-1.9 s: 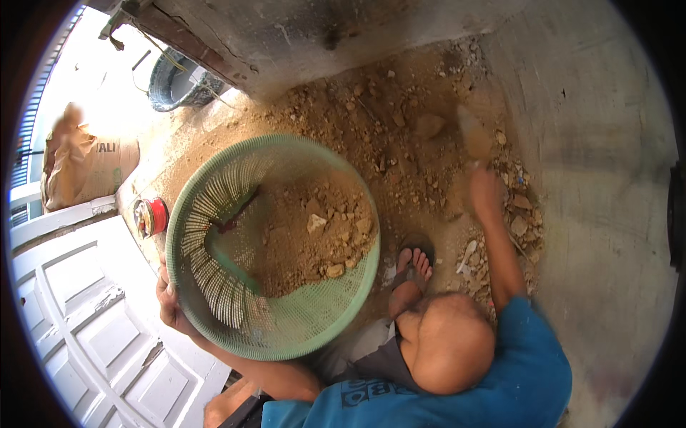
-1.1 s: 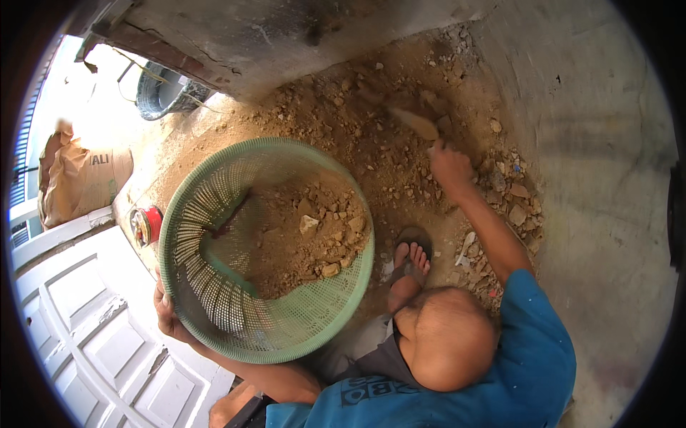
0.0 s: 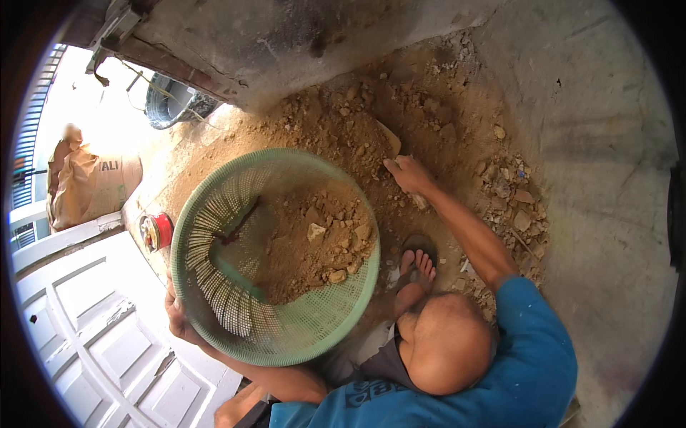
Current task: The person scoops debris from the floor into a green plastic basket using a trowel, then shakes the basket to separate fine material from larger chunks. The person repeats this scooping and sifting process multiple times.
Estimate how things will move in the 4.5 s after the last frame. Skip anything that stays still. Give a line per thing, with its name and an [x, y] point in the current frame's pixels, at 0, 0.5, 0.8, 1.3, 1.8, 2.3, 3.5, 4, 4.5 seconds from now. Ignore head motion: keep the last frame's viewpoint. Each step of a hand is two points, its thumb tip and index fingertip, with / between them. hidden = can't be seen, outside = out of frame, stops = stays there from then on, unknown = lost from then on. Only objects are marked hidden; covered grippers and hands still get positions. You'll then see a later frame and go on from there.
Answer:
metal trowel with wooden handle: [390, 143] [368, 139] [431, 139] [441, 154] [418, 152] [403, 165] [363, 119] [354, 136] [403, 103]
left hand: [181, 288]/[186, 279] [174, 303]/[182, 279] [176, 292]/[181, 276] [183, 285]/[179, 287] [180, 288]/[180, 278] [172, 307]/[183, 277] [180, 288]/[177, 274] [174, 304]/[182, 275] [170, 304]/[178, 275]
right hand: [380, 161]/[394, 176] [376, 168]/[393, 174] [431, 180]/[442, 180] [443, 181]/[454, 181] [413, 175]/[422, 176] [401, 173]/[409, 188] [357, 139]/[365, 149] [361, 157]/[372, 170] [405, 134]/[413, 135]

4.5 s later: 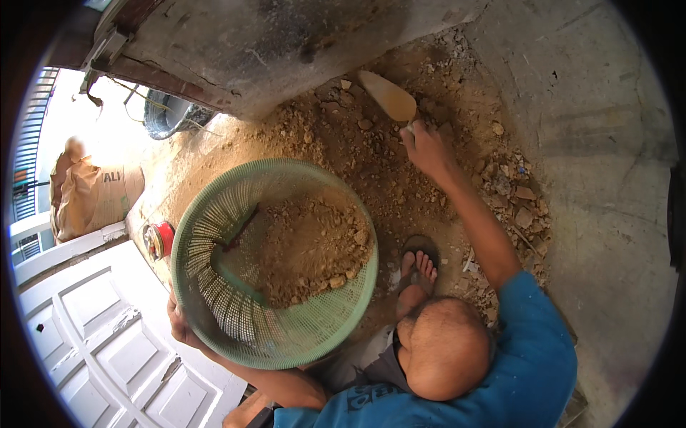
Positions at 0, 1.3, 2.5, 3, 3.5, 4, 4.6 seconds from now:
green plastic basket: [274, 263] [274, 264] [274, 263] [279, 259] [190, 276] [214, 286] [224, 283]
metal trowel with wooden handle: [397, 104] [349, 160] [371, 169] [416, 208] stops
left hand: [172, 311]/[181, 283] [181, 296]/[184, 279] [178, 311]/[187, 295] [195, 291]/[199, 298] [137, 307]/[153, 301] [165, 308]/[182, 308] [169, 302]/[185, 296]
right hand: [400, 135]/[408, 136] [367, 193]/[384, 200] [395, 209]/[403, 204] [384, 199]/[370, 200] [224, 137]/[241, 144] [214, 180]/[250, 178] [213, 168]/[250, 161]

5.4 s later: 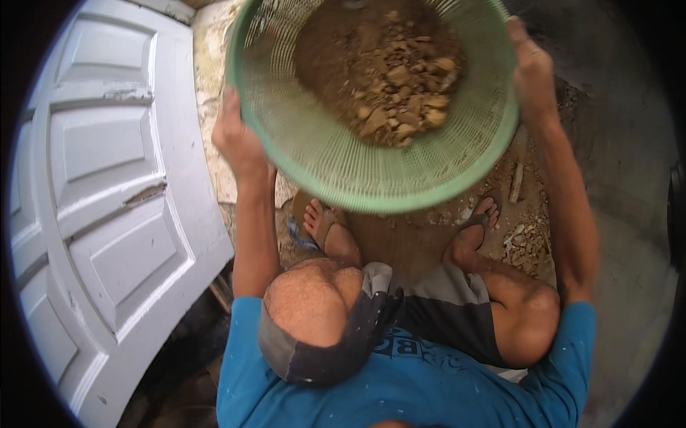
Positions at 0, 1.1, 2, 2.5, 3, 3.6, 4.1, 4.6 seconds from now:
green plastic basket: [373, 83] [390, 105] [366, 105] [368, 96] [366, 99] [369, 100] [376, 102] [379, 103]
handful of rubble chunks: hidden hidden [381, 112] [396, 110] [382, 154] [460, 153] hidden hidden
left hand: [246, 95]/[277, 94] [252, 112]/[276, 112] [249, 139]/[269, 137] [259, 128]/[277, 141] [262, 131]/[277, 150] [260, 127]/[276, 144] [257, 126]/[275, 136] [268, 127]/[283, 147]
right hand: [529, 32]/[511, 41] [509, 33]/[495, 48] [407, 58]/[423, 21] [374, 124]/[398, 84] [370, 182]/[376, 140] [463, 173]/[445, 151] [538, 113]/[567, 85] [346, 175]/[387, 139]

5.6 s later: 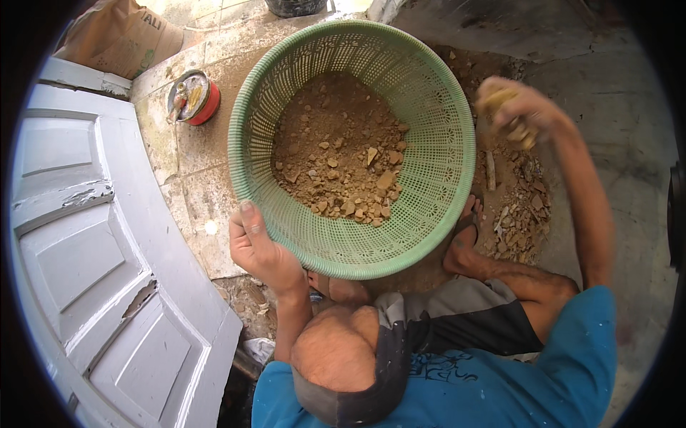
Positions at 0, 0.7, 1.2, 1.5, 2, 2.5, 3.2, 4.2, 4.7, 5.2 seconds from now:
green plastic basket: [352, 149] [354, 148] [355, 147] [358, 144] [354, 145] [344, 148] [369, 134] [321, 167] [326, 164] [333, 167]
left hand: [243, 205]/[264, 221] [243, 203]/[264, 215] [245, 206]/[266, 218] [246, 199]/[265, 216] [242, 191]/[260, 210] [201, 165]/[225, 184] [220, 178]/[246, 164] [192, 216]/[215, 193] [191, 202]/[212, 188] [216, 200]/[237, 205]
right hand: [497, 122]/[483, 102] [349, 228]/[364, 181] [384, 227]/[379, 216] [429, 172]/[420, 164] [468, 117]/[457, 125] [492, 98]/[463, 103] [500, 77]/[474, 99] [462, 74]/[441, 97] [437, 89]/[433, 106] [320, 219]/[299, 200]

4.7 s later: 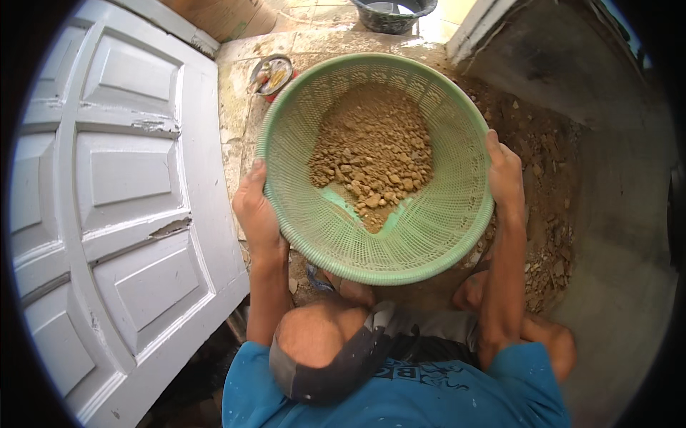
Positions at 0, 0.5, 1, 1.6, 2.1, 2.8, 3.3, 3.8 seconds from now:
green plastic basket: [375, 168] [380, 172] [376, 168] [378, 170] [388, 172] [391, 174] [395, 175] [388, 174]
left hand: [254, 161]/[275, 157] [276, 167]/[291, 177] [281, 167]/[294, 186] [290, 169]/[300, 189] stops
right hand: [487, 132]/[481, 147] [356, 217]/[343, 195] [414, 179]/[428, 133] [416, 227]/[412, 210] [424, 233]/[423, 226] [413, 198]/[427, 152] [389, 225]/[398, 185] [424, 227]/[425, 219]

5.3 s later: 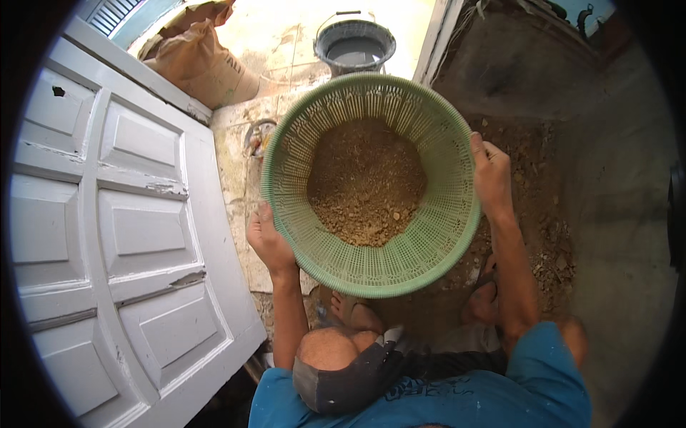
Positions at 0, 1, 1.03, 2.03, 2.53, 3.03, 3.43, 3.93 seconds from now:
green plastic basket: [371, 185] [383, 198] [383, 192] [365, 191] [367, 187] [369, 187] [371, 188] [377, 190]
handful of small stones with twig: hidden hidden hidden hidden hidden [389, 244] [505, 162] hidden
left hand: [263, 205]/[282, 210] [254, 215]/[275, 206] [254, 215]/[275, 207] [271, 225]/[288, 224] [288, 215]/[302, 226] [290, 214]/[303, 227] stops
right hand: [478, 134]/[467, 158] [464, 137]/[454, 151] [470, 133]/[457, 145] [438, 138]/[451, 135] [380, 229]/[393, 187] [386, 257]/[392, 252] [503, 163]/[508, 168] [403, 170]/[380, 156]

